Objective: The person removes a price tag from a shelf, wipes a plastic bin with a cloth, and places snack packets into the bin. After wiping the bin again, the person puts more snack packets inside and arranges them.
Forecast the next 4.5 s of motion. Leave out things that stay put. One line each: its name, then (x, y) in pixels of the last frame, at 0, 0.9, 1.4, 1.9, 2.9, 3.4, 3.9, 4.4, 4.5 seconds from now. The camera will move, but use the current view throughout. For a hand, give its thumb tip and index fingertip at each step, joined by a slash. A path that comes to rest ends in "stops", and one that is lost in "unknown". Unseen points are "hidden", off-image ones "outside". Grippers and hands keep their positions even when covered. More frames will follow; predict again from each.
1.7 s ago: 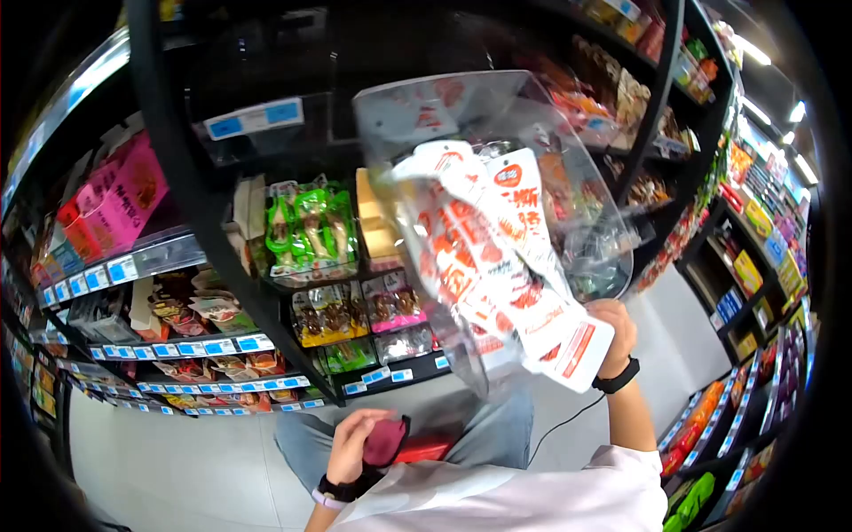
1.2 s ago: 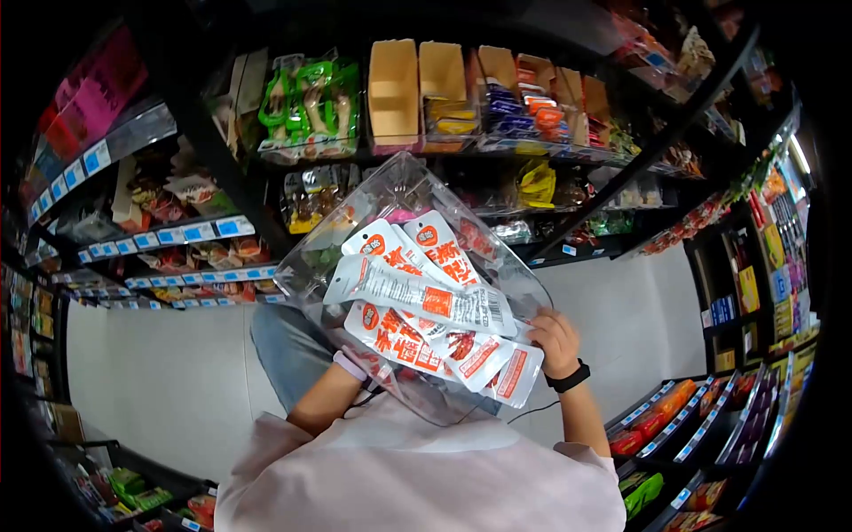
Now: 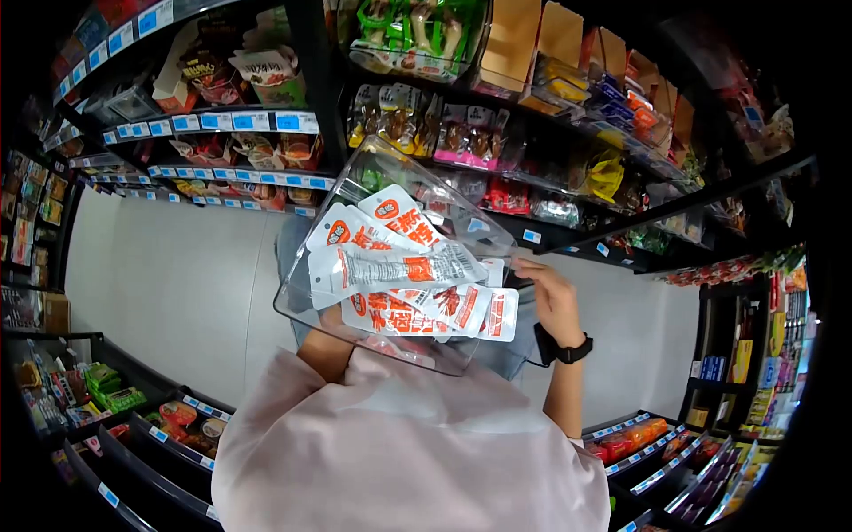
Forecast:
clear plastic bin: (395, 259) (371, 254) (375, 254) (376, 251) (371, 248) stops
larger bunch of white and orange snack packets: (399, 263) (375, 261) (373, 254) (372, 251) (368, 238) (360, 245) (356, 231) (353, 234) (357, 243)
smaller bunch of white and orange snack packets: (406, 315) (406, 302) (408, 299) (404, 294) (391, 286) (393, 288) (371, 277) (371, 278) (384, 283)
left hand: (362, 241)/(386, 235) (346, 244)/(367, 237) (349, 238)/(366, 228) (350, 233)/(367, 220) (342, 231)/(365, 216) (335, 235)/(358, 219) (334, 235)/(357, 220) (354, 237)/(365, 217) (369, 242)/(368, 219)
right hand: (533, 279)/(523, 271) (428, 282)/(389, 238) (435, 273)/(395, 228) (434, 266)/(400, 226) (423, 254)/(403, 212) (412, 263)/(382, 213) (389, 256)/(374, 199) (396, 259)/(379, 219) (398, 262)/(372, 219)

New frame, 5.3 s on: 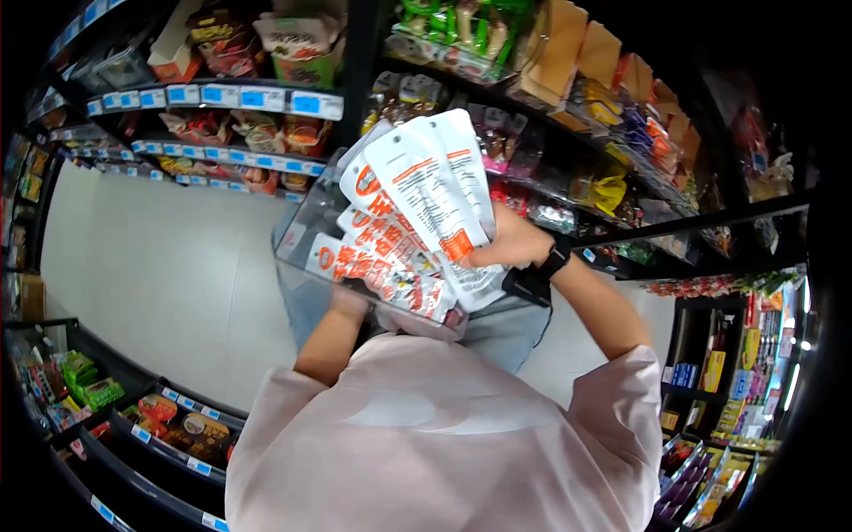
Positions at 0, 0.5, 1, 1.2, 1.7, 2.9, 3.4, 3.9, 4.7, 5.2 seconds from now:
larger bunch of white and orange snack packets: (433, 202) (572, 238) (551, 177) (545, 178) (550, 184) stops
smaller bunch of white and orange snack packets: (386, 270) (390, 264) (382, 266) hidden hidden hidden hidden (376, 265) (363, 264) (515, 220)
left hand: (352, 225)/(383, 214) (366, 226)/(404, 223) (355, 230)/(388, 225) unknown
right hand: (464, 261)/(446, 205) (571, 251)/(564, 235) (553, 163)/(551, 163) (547, 167)/(547, 165) (599, 223)/(610, 221) (671, 326)/(675, 344) (411, 227)/(419, 199) (389, 286)/(398, 229) (382, 284)/(382, 260) (515, 226)/(513, 201)

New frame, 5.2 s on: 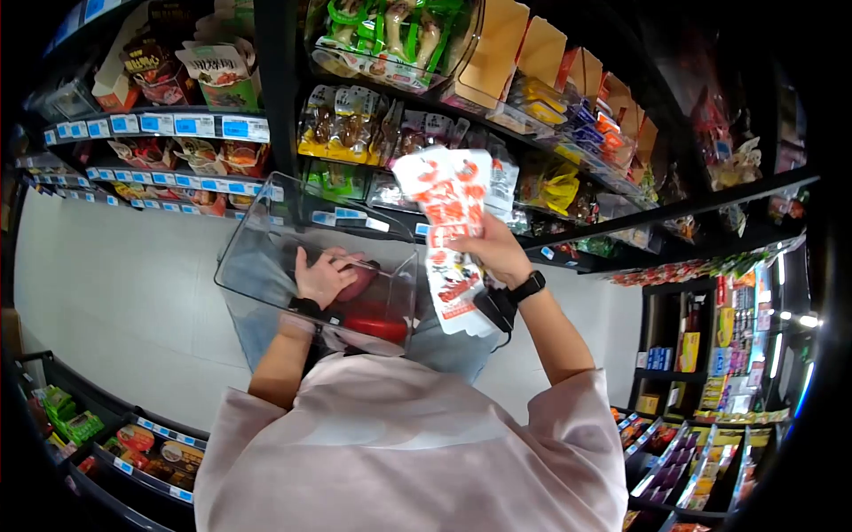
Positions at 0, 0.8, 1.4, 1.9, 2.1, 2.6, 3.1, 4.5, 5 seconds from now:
clear plastic bin: (324, 266) (326, 267) (320, 288) (327, 277) (338, 276) (340, 278) (401, 221) (465, 274) (463, 286)
smaller bunch of white and orange snack packets: (453, 233) (499, 149) stops
maroon and black cleaning cloth: (354, 279) (358, 271) (382, 276) (513, 276) (568, 304) (358, 296) (388, 250) (472, 298) (454, 280)
left hand: (298, 242)/(340, 248) (302, 238)/(343, 242) (297, 219)/(359, 216) (296, 228)/(354, 231) (308, 224)/(361, 237) (311, 228)/(366, 240) (326, 189)/(378, 173) (420, 297)/(419, 274) (420, 305)/(399, 246)
right hand: (452, 239)/(450, 212) (531, 173)/(530, 171) (410, 256)/(403, 249) (528, 290)/(532, 262) (602, 355)/(613, 293) (449, 271)/(454, 246) (495, 255)/(479, 257) (506, 327)/(501, 314) (447, 289)/(435, 265)

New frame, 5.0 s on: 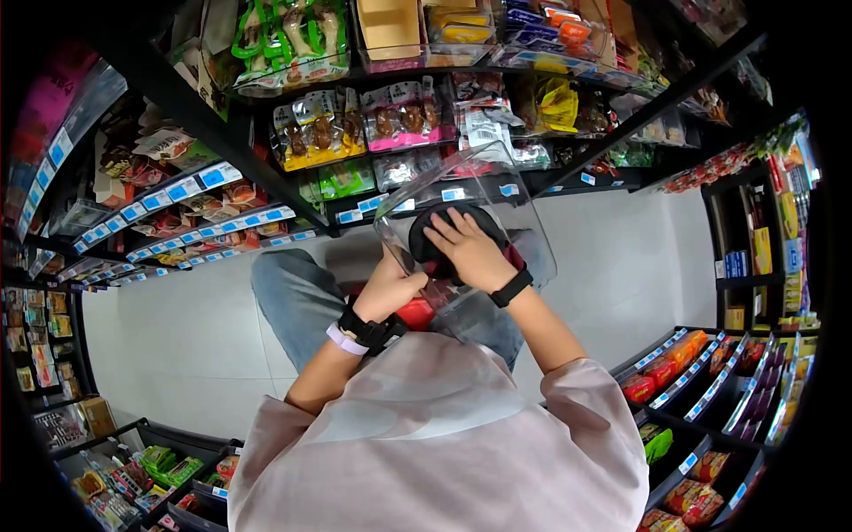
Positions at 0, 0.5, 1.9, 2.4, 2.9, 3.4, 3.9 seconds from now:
maroon and black cleaning cloth: (455, 238) (454, 238) (466, 242) (469, 266) (472, 241) (446, 242) (467, 262)
left hand: (421, 274)/(388, 222) (428, 278)/(395, 219) (429, 284)/(397, 231) (426, 287)/(399, 232) (428, 281)/(401, 221) (420, 272)/(396, 207) (420, 267)/(403, 199)
right hand: (450, 249)/(429, 229) (432, 239)/(415, 205) (457, 212)/(459, 170) (467, 274)/(489, 233) (464, 229)/(476, 183) (417, 224)/(404, 196) (451, 291)/(440, 275)

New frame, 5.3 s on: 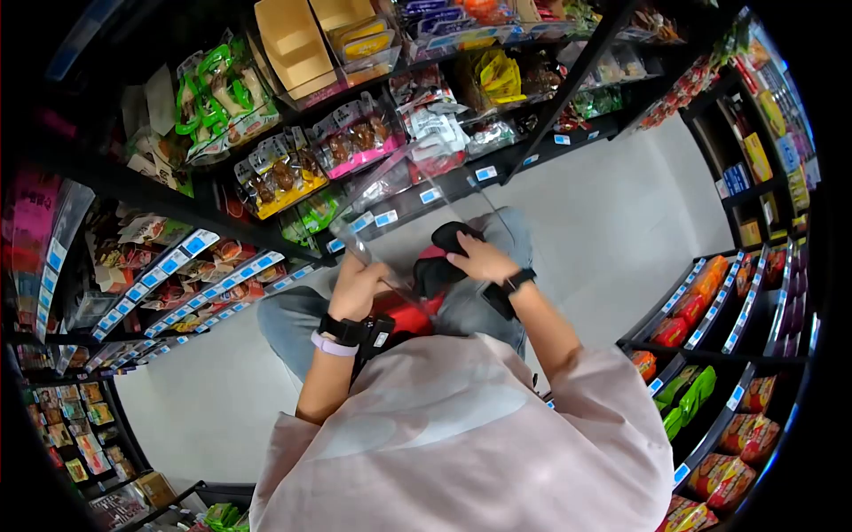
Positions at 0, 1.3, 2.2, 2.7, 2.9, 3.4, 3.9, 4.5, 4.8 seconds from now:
clear plastic bin: (423, 229) (468, 242) (467, 258) (480, 268) (481, 265) (480, 261) (480, 260) (472, 259) (470, 259)
maroon and black cleaning cloth: (445, 259) (471, 176) (448, 231) (459, 237) (474, 229) (460, 231) (459, 233) (455, 290) (456, 293)
left hand: (383, 265)/(380, 239) (354, 266)/(344, 226) (393, 181)/(401, 168) (410, 186)/(415, 161) (414, 189)/(420, 167) (410, 196)/(418, 163) (411, 196)/(417, 159) (398, 189)/(407, 169) (397, 189)/(407, 170)
right hand: (449, 254)/(462, 230) (545, 172)/(524, 155) (549, 181)/(526, 142) (457, 208)/(500, 184) (463, 196)/(503, 168) (429, 221)/(445, 177) (424, 228)/(416, 178) (441, 306)/(421, 284) (428, 303)/(423, 293)

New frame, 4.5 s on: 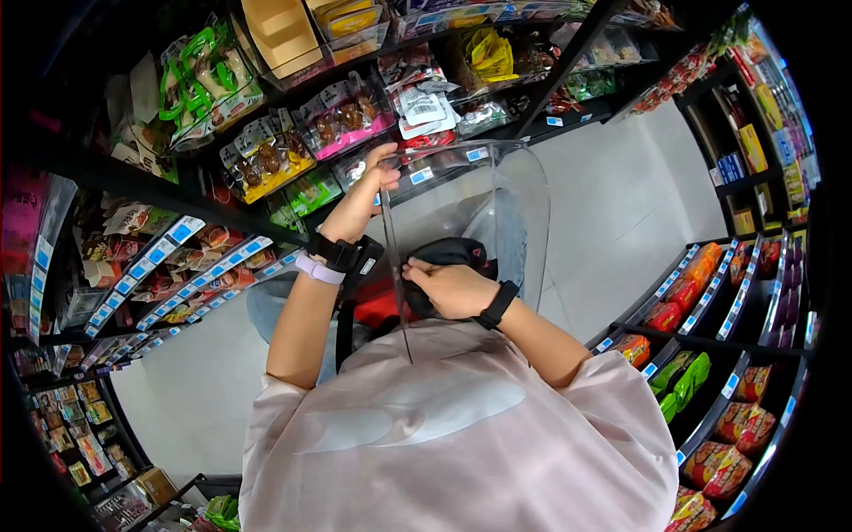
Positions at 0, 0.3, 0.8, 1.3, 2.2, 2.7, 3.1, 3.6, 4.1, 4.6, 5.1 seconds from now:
clear plastic bin: (463, 239) (462, 239) (471, 238) (466, 240) (450, 230) (481, 194) (491, 192) (499, 192) (489, 197) (489, 192) (505, 187)
maroon and black cleaning cloth: (446, 271) (448, 274) (436, 228) (453, 282) (483, 271) (487, 232) (477, 242) (452, 251) (469, 278) (515, 257) (574, 302)
left hand: (386, 167)/(396, 147) (385, 167)/(395, 148) (395, 163)/(404, 139) (390, 166)/(401, 150) (365, 182)/(380, 138) (433, 215)/(407, 146) (432, 221)/(414, 147) (437, 228)/(423, 151) (424, 228)/(411, 157) (439, 210)/(416, 146) (458, 206)/(439, 141)
right hand: (432, 288)/(411, 266) (419, 285)/(413, 275) (411, 178)/(409, 160) (416, 289)/(411, 269) (476, 311)/(464, 298) (489, 249)/(483, 226) (469, 267)/(481, 222) (459, 268)/(443, 231) (479, 297)/(465, 276) (519, 272)/(515, 264) (582, 293)/(575, 281)

